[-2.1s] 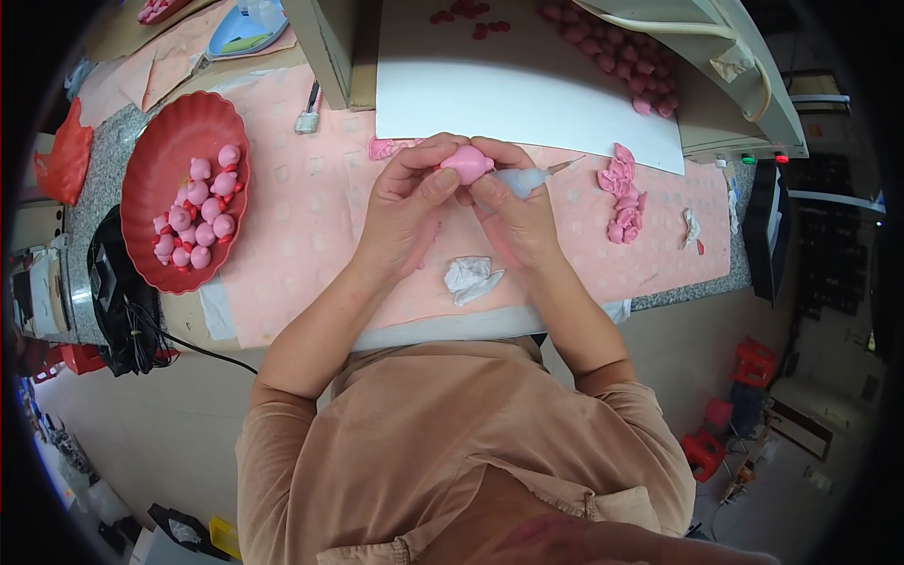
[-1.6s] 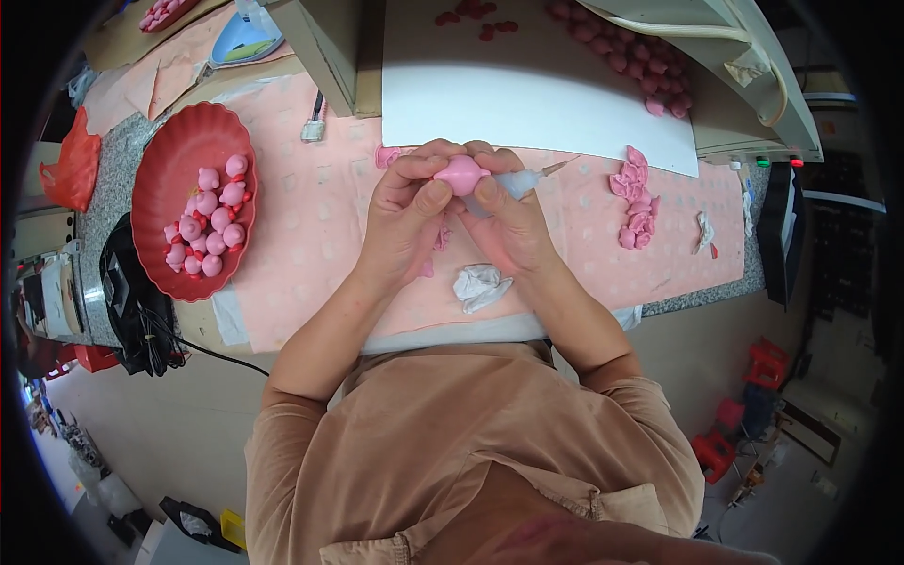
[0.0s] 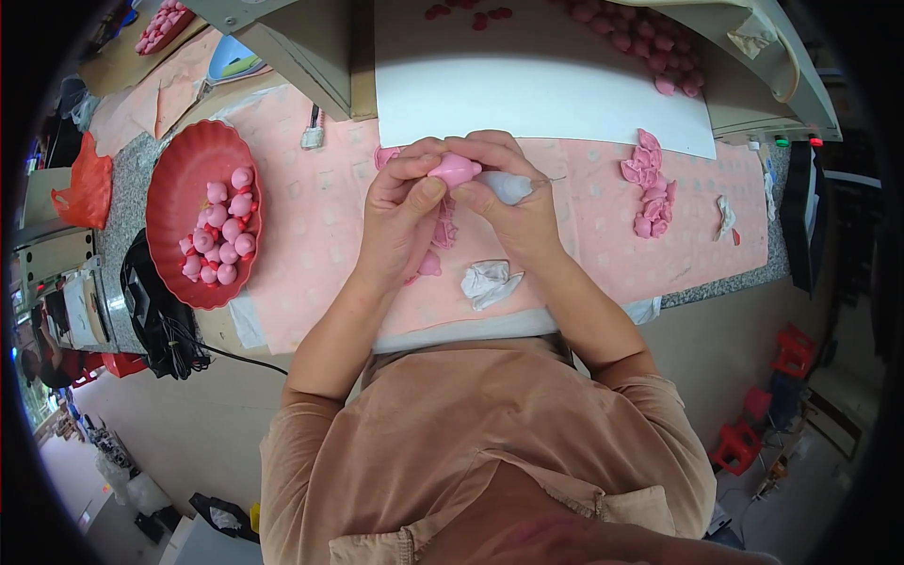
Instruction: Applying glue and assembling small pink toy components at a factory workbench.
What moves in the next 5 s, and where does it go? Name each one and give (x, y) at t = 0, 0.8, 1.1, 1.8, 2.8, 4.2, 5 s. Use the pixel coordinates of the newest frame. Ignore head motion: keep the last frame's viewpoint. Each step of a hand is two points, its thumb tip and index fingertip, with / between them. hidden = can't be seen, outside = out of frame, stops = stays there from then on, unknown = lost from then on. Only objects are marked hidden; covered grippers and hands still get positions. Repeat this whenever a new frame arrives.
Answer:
right hand: (452, 194)/(453, 150) (452, 200)/(455, 162) (453, 199)/(454, 164) (450, 198)/(453, 160) (450, 197)/(452, 163) (469, 176)/(460, 140) (465, 174)/(458, 135)

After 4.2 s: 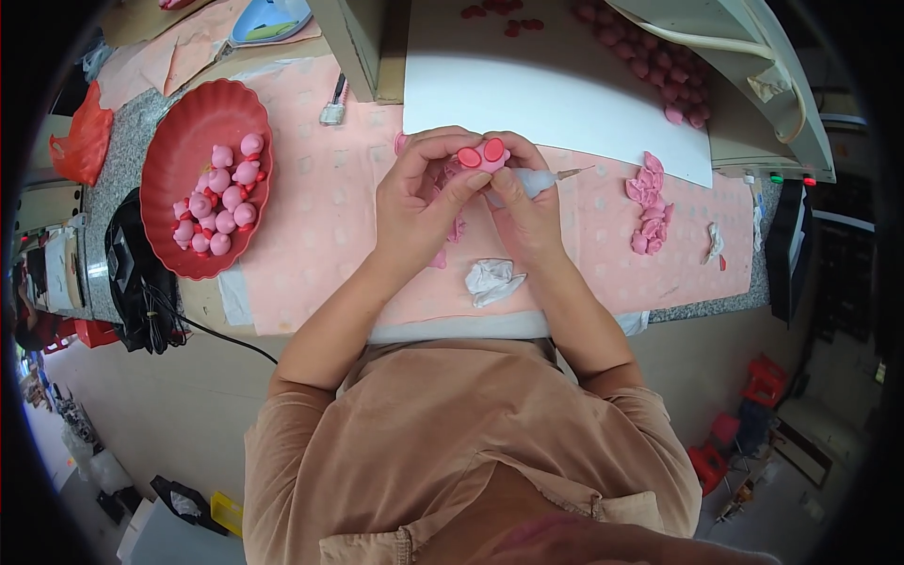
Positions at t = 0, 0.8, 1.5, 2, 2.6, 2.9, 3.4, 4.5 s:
pink toy figure with red feet: (482, 158) (483, 153) (483, 162) (485, 164) (470, 167) (462, 167) (458, 162) (460, 148)
left hand: (480, 174)/(473, 141) (476, 165)/(472, 130) (472, 174)/(470, 148) (467, 175)/(470, 151) (454, 181)/(455, 161) (450, 181)/(453, 162) (448, 174)/(449, 147) (456, 148)/(467, 124)

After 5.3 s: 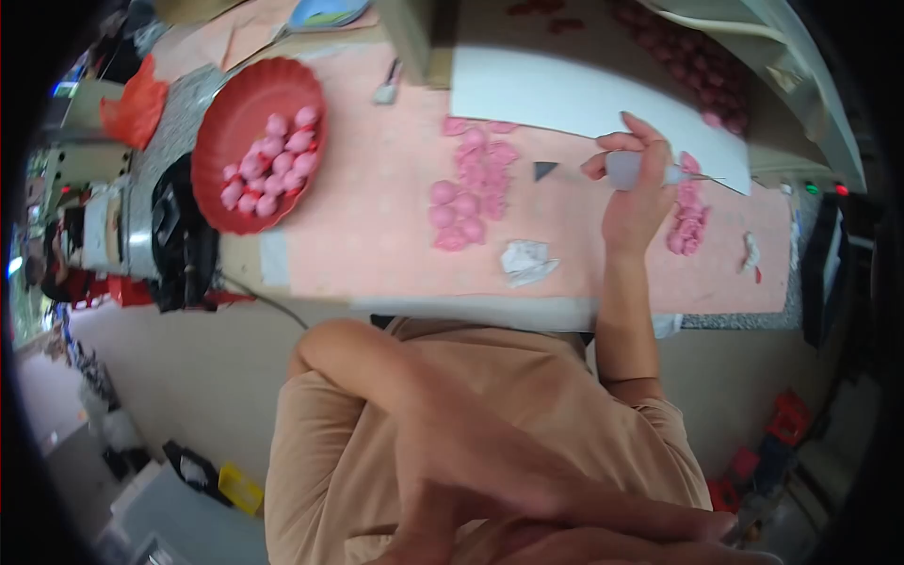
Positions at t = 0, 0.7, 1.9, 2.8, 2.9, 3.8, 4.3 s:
needle-tip glue bottle: (636, 171) (597, 67) (551, 130) (543, 137) (542, 138) (534, 144) (536, 151)
red toy feet piece: hidden hidden (508, 118) (503, 119) (502, 118) (502, 129) (505, 139)
left hand: outside/(726, 508) (501, 151)/(507, 141) (481, 117)/(493, 121) (469, 116)/(473, 96) (471, 119)/(475, 97) (483, 124)/(468, 139) (486, 137)/(473, 147)
right hand: (651, 137)/(615, 119) (584, 64)/(583, 50) (513, 123)/(503, 105) (508, 127)/(504, 111) (506, 128)/(502, 112) (499, 137)/(492, 131) (502, 145)/(495, 138)

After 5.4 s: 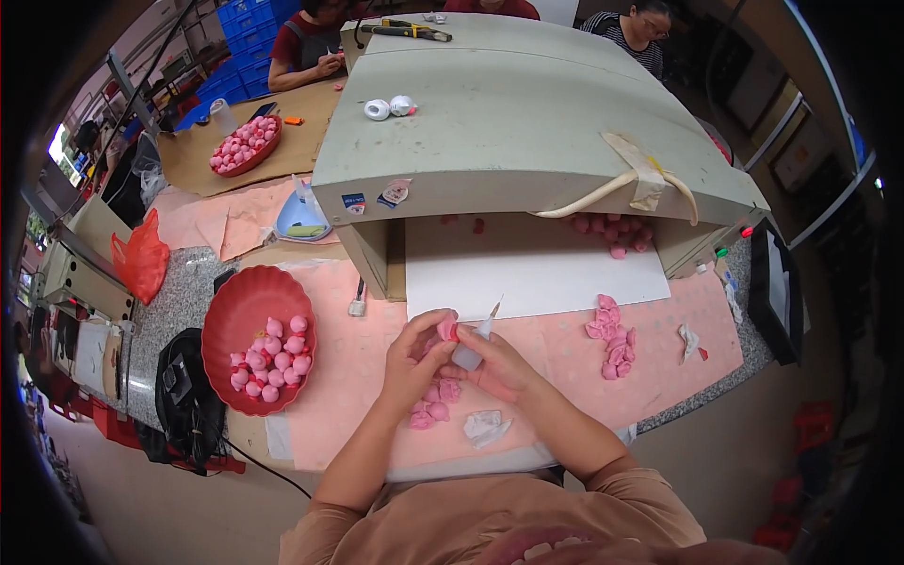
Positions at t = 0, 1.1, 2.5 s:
needle-tip glue bottle: (470, 350) (514, 313) (506, 319)
red toy feet piece: (453, 332) (436, 327) (442, 332)
left hand: (448, 344)/(442, 313) (422, 319)/(447, 318) (428, 323)/(453, 326)
right hand: (465, 325)/(446, 330) (507, 311)/(516, 308) (490, 322)/(502, 315)

